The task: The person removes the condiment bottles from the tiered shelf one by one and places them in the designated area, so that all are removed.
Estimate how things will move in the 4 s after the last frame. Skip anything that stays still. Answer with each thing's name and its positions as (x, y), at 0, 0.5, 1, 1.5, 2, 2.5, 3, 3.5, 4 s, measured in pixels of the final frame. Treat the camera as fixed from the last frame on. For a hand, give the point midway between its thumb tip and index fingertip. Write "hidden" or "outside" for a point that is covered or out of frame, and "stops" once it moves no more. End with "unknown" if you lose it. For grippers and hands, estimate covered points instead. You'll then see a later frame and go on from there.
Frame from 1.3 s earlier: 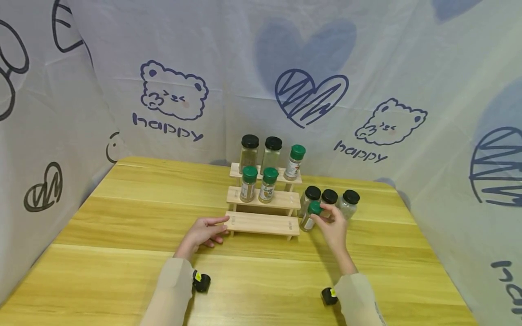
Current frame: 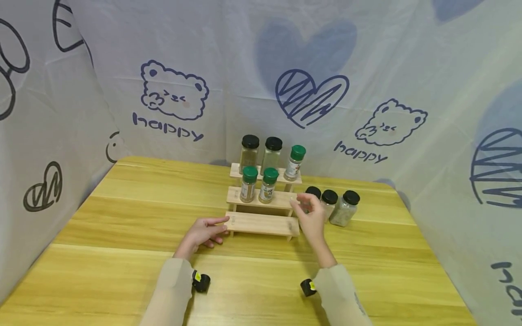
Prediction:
green-capped spice bottle: (268, 185) (268, 185) (268, 185) (268, 185) (271, 185) (278, 188) (285, 194) (294, 204) (302, 213)
right hand: (291, 197) (279, 187) (272, 177) (269, 178) (272, 179) (280, 180) (289, 187) (297, 196) (307, 204)

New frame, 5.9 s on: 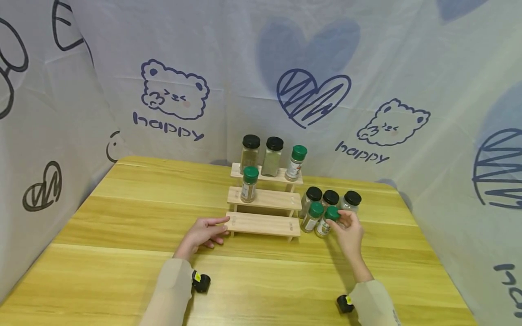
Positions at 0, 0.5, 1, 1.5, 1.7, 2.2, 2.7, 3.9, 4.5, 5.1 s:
right hand: (327, 215) (327, 215) (330, 212) (333, 213) (329, 214) (315, 209) (297, 200) (253, 174) (248, 175) (254, 176)

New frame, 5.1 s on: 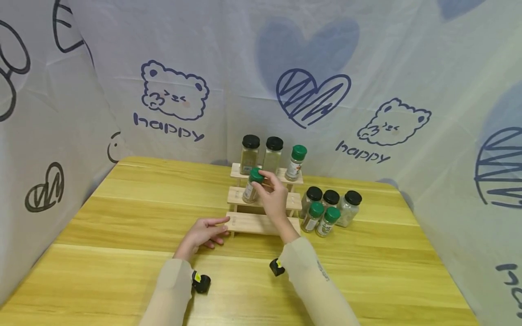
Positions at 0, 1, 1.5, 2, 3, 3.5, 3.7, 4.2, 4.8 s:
green-capped spice bottle: (253, 186) (277, 193) (291, 204) (305, 214) (338, 226) (347, 224) stops
right hand: (254, 177) (281, 184) (295, 195) (309, 205) (338, 217) (346, 213) stops

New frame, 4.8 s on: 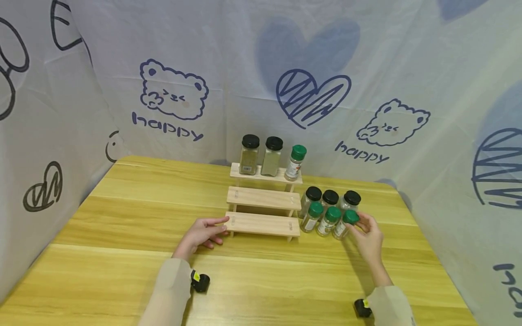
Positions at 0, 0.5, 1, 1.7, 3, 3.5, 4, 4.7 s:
right hand: (346, 216) (350, 216) (349, 218) (336, 217) (300, 181) (298, 162) (296, 154) (296, 158)

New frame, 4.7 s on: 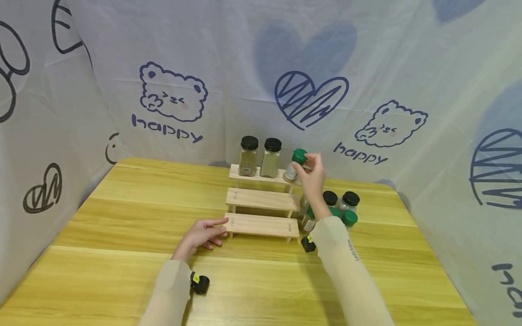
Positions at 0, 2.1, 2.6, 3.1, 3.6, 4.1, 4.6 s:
green-capped bottle with white label: (294, 166) (308, 208) (310, 221) (312, 233) stops
right hand: (295, 159) (312, 199) (313, 213) (313, 222) (313, 226) (314, 227) (320, 225)

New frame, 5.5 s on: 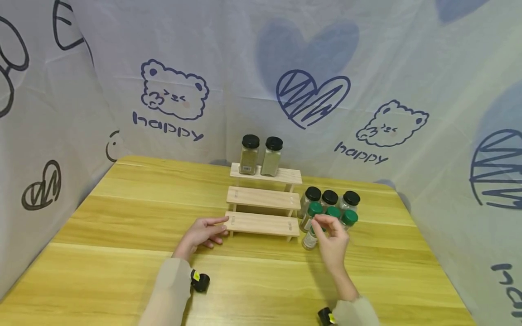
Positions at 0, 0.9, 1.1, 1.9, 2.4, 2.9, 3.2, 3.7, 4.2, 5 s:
black-capped jar of pale green spice: (272, 156) (272, 156) (272, 156) (272, 156) (271, 156) (271, 156) (271, 157) (271, 159) (279, 161) (285, 178)
right hand: (309, 216) (288, 196) (285, 190) (279, 156) (273, 145) (272, 146) (270, 149) (270, 155) (278, 155) (287, 171)

